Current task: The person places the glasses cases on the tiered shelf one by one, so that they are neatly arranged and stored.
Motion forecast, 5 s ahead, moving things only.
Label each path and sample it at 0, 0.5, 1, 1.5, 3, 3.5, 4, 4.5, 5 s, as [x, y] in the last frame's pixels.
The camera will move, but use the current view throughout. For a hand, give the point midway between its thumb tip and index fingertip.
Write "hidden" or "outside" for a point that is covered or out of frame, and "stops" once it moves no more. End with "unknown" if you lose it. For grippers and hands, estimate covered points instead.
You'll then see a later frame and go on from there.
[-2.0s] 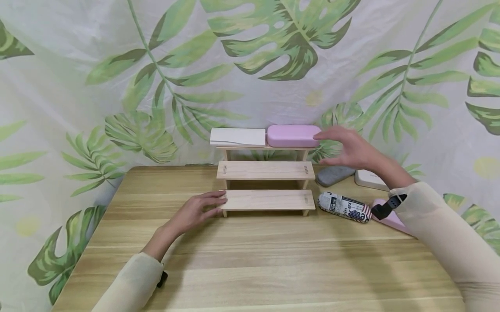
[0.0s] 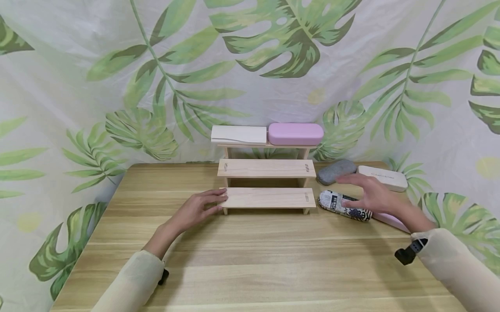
newspaper-print glasses case: [344, 205] [344, 205] [344, 205] [344, 205] [345, 200] [348, 190] [345, 185] [337, 180] [325, 177]
right hand: [329, 192] [331, 199] [331, 201] [330, 203] [333, 198] [336, 190] [335, 185] [326, 180] [315, 177]

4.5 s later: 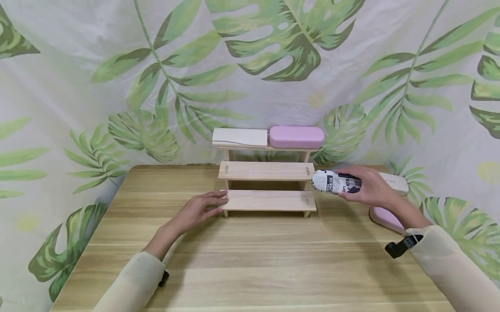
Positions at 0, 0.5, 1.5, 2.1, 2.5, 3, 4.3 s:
newspaper-print glasses case: [337, 183] [326, 180] [302, 173] [289, 171] [282, 169] [272, 168] [250, 164]
right hand: [327, 183] [315, 180] [293, 173] [280, 171] [273, 168] [264, 167] [242, 165]

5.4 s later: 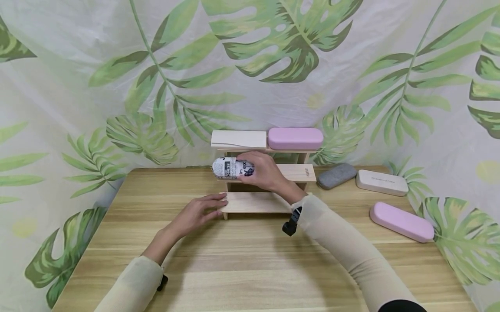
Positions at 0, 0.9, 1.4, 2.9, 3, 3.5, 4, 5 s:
right hand: [229, 168] [226, 168] [226, 169] [243, 177] [247, 178] [263, 181] [284, 182] [321, 189]

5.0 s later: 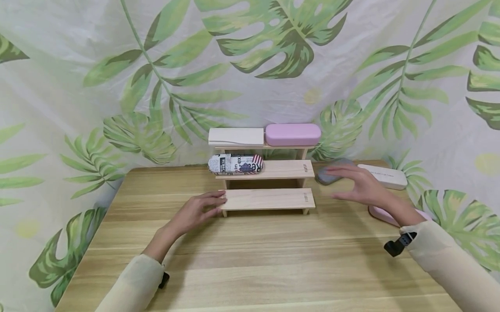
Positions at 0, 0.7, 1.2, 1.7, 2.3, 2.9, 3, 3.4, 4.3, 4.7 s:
pink glasses case: [398, 217] [398, 217] [398, 217] [398, 217] [397, 213] [397, 213] [397, 213] [394, 213] [375, 206] [368, 202]
right hand: [319, 185] [341, 190] [358, 197] [370, 204] [377, 209] [384, 213] [384, 213] [381, 212] [363, 205] [357, 201]

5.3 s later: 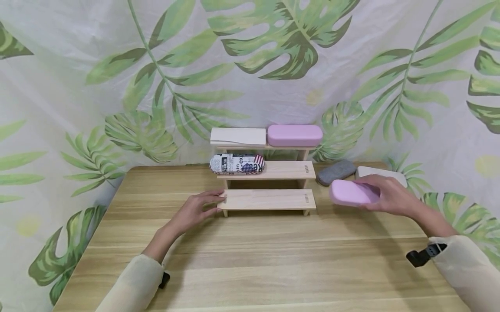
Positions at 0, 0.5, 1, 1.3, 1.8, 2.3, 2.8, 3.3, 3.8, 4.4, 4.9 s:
pink glasses case: [356, 194] [347, 184] [337, 178] [328, 175] [319, 172] [310, 169] [304, 167] [299, 165] [296, 166] stops
right hand: [347, 193] [338, 184] [329, 179] [321, 176] [311, 173] [302, 169] [295, 167] [290, 166] [287, 167] [284, 168] unknown

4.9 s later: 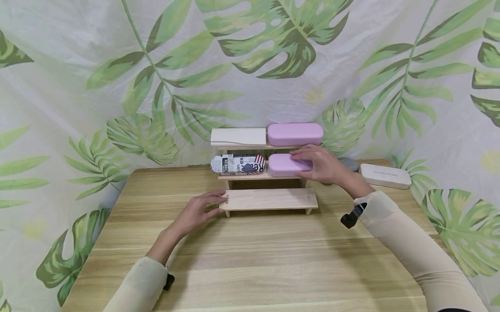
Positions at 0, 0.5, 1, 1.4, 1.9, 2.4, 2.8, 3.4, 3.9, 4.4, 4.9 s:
gray glasses case: [348, 165] [348, 165] [348, 165] [348, 165] [348, 165] [340, 172] [340, 172] [341, 173] [339, 172] [336, 172] [334, 172]

